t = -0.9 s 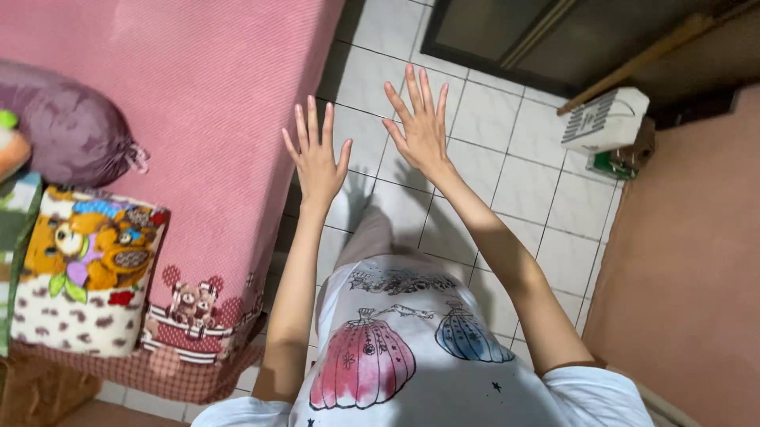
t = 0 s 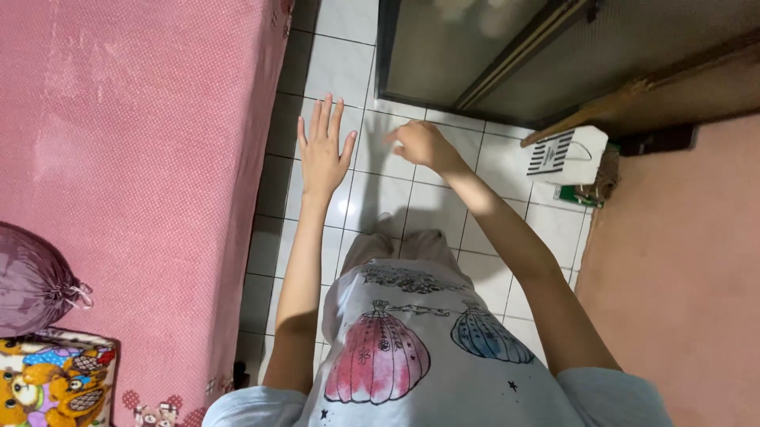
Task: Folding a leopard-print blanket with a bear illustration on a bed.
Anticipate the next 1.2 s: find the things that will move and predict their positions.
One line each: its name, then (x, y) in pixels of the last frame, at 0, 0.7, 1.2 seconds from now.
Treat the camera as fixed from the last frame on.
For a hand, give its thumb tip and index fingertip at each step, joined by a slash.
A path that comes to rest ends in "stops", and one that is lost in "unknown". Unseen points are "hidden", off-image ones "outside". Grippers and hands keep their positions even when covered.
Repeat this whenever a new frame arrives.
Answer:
left hand: (354, 132)/(338, 98) (386, 105)/(350, 83) (424, 151)/(384, 139)
right hand: (394, 152)/(385, 138) (404, 103)/(390, 76) (428, 122)/(416, 87)

